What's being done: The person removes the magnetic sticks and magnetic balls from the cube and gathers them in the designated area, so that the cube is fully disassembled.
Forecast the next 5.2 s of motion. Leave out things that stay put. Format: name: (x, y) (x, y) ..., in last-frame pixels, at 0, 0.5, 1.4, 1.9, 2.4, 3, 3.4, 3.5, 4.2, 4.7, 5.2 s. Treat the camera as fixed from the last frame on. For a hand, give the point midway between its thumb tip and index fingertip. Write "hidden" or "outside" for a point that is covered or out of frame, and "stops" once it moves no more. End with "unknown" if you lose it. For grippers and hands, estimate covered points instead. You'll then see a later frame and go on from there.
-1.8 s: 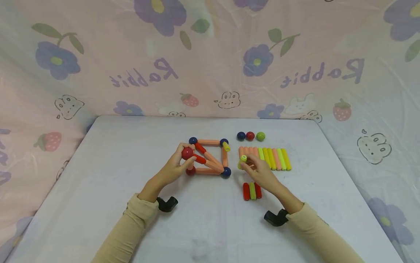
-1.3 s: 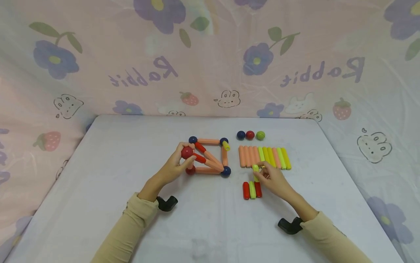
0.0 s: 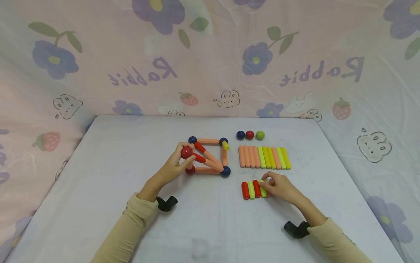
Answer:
long yellow magnetic stick: (226, 146) (226, 146) (226, 147) (228, 147) (232, 147) (244, 148) (259, 149) (264, 150) (290, 155) (294, 158) (292, 159)
right hand: (262, 185) (250, 167) (227, 141) (227, 143) (230, 143) (242, 141) (259, 142) (263, 143) (290, 148) (295, 152) (293, 154)

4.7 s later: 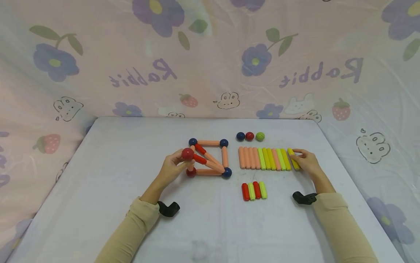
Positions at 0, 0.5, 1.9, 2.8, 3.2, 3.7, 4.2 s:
right hand: (295, 152) (293, 155) (235, 153) (191, 153) (188, 154) (189, 154) (191, 153)

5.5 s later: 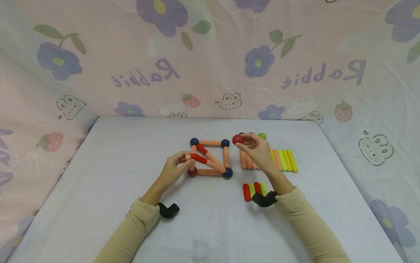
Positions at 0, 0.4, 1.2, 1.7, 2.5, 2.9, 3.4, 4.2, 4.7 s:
red magnetic ball: (238, 140) (255, 135) (271, 136) stops
left hand: (196, 160) (196, 160) (196, 160) (196, 159) (196, 159) (197, 162) (195, 170) stops
right hand: (240, 140) (257, 135) (275, 134) (276, 136) (276, 136) (278, 135) (261, 143) (212, 161) (201, 161)

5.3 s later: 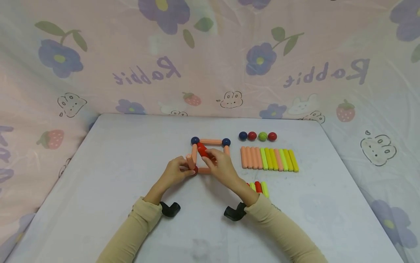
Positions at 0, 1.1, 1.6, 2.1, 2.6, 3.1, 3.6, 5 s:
short red magnetic stick: (205, 154) (230, 167) (251, 175) (268, 180) (270, 187) stops
right hand: (204, 156) (232, 170) (253, 178) (270, 185) (273, 191) (273, 194) (273, 188) (222, 169)

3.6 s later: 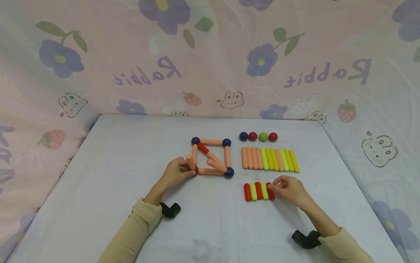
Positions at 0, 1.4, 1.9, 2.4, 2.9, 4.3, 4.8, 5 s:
long peach magnetic stick: (217, 166) (216, 165) (218, 164) (221, 163) (223, 163) (280, 155) (296, 155) (299, 156)
right hand: (273, 188) (222, 170) (224, 170) (226, 169) (227, 170) (285, 162) (301, 161) (303, 163)

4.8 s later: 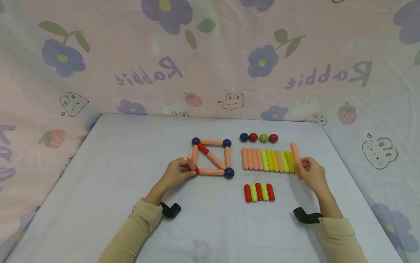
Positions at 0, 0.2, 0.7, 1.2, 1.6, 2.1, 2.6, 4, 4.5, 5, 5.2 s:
long peach magnetic stick: (297, 156) (300, 157) (303, 163) stops
long peach magnetic stick: (192, 164) (192, 164) (192, 164) (192, 164) (192, 164) (192, 164) (192, 164) (193, 166) (195, 166) (196, 158) (198, 158)
right hand: (301, 163) (304, 164) (307, 170) (306, 171) (304, 170) (271, 171) (234, 175) (193, 170) (195, 171) (195, 165) (197, 166)

